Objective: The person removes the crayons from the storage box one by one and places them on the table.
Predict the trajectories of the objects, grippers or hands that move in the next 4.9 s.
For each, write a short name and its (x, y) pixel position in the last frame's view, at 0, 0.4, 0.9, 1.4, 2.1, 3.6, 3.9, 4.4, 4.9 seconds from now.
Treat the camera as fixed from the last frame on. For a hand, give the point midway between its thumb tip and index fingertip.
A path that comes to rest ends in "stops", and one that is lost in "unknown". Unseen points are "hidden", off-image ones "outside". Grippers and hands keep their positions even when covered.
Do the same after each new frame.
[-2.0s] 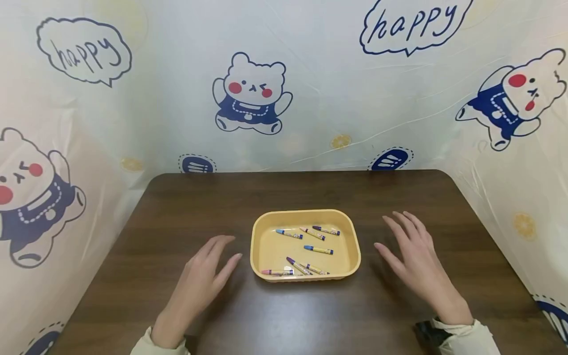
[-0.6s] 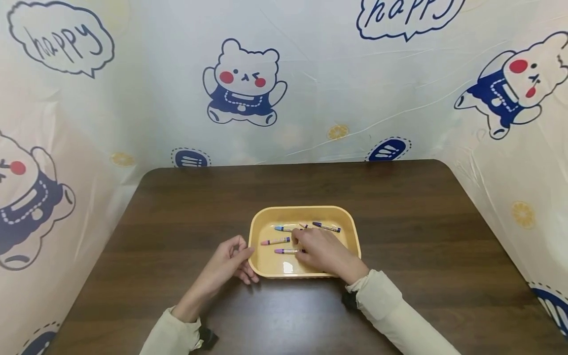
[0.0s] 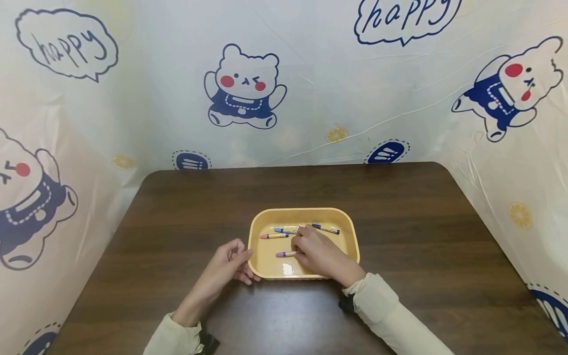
light purple crayon: (290, 254) (293, 250) (303, 243) (321, 237) (362, 232) (381, 242) stops
right hand: (289, 253) (290, 250) (299, 245) (317, 241) (356, 236) (376, 246) (374, 246) (375, 245) (379, 238)

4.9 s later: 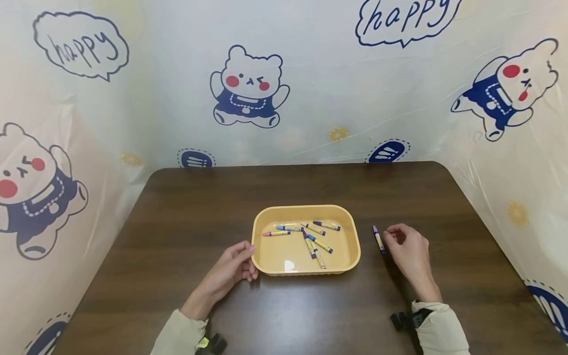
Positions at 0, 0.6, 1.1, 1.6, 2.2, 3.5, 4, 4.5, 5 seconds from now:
cream white crayon: (319, 258) (319, 258) (319, 258) (320, 255) (325, 253) (336, 231) (355, 233) (386, 230) (384, 236)
right hand: (379, 234) (338, 228) (312, 250) (312, 259) (323, 255) (329, 233) (348, 234) (379, 229) (378, 236)

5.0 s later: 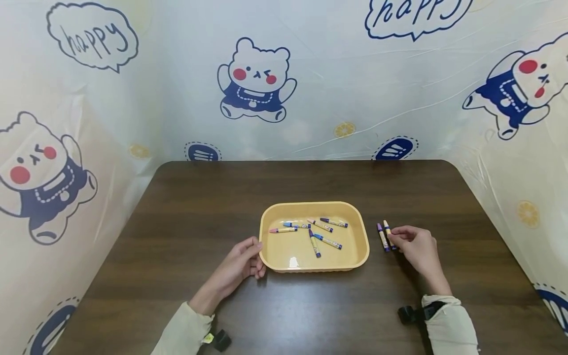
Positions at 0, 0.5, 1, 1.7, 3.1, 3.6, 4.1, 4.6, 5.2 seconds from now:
right hand: (383, 234) (381, 236) (378, 239) (379, 228) (319, 234) (318, 239) (318, 242) (315, 241) (313, 241)

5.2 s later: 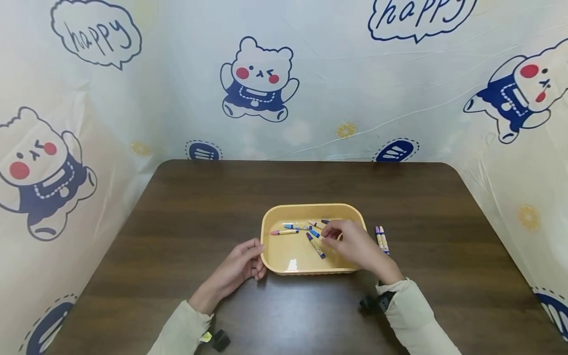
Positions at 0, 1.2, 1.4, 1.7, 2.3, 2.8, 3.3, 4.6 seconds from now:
bright blue crayon: (323, 239) (377, 214) (393, 221) (398, 236) (394, 241) (390, 240) (389, 240) hidden
right hand: (314, 241) (367, 216) (385, 222) (391, 235) (387, 238) (383, 238) (382, 238) (375, 228)

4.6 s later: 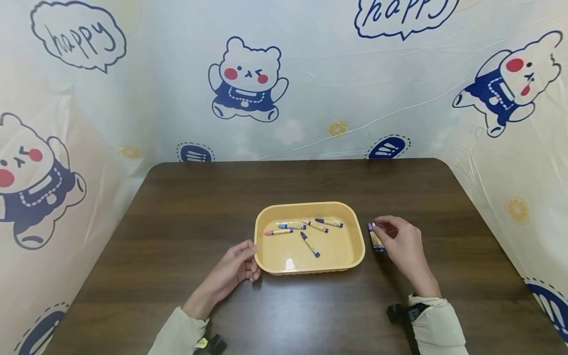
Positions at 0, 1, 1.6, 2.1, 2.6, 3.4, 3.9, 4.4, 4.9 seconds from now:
dark purple crayon: (310, 245) (310, 245) (308, 244) (312, 247) (306, 243) (311, 228) (333, 225) (379, 221) (390, 230)
right hand: (368, 225) (309, 225) (302, 243) (304, 248) (298, 244) (304, 231) (326, 228) (371, 221) (383, 230)

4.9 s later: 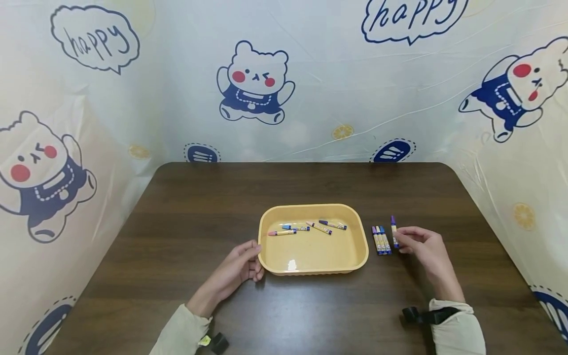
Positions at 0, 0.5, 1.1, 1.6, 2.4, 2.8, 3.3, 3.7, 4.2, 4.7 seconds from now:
right hand: (387, 233) (386, 237) (384, 239) (383, 241) (386, 230) (371, 217) (330, 212) (328, 220) (324, 227) (324, 217)

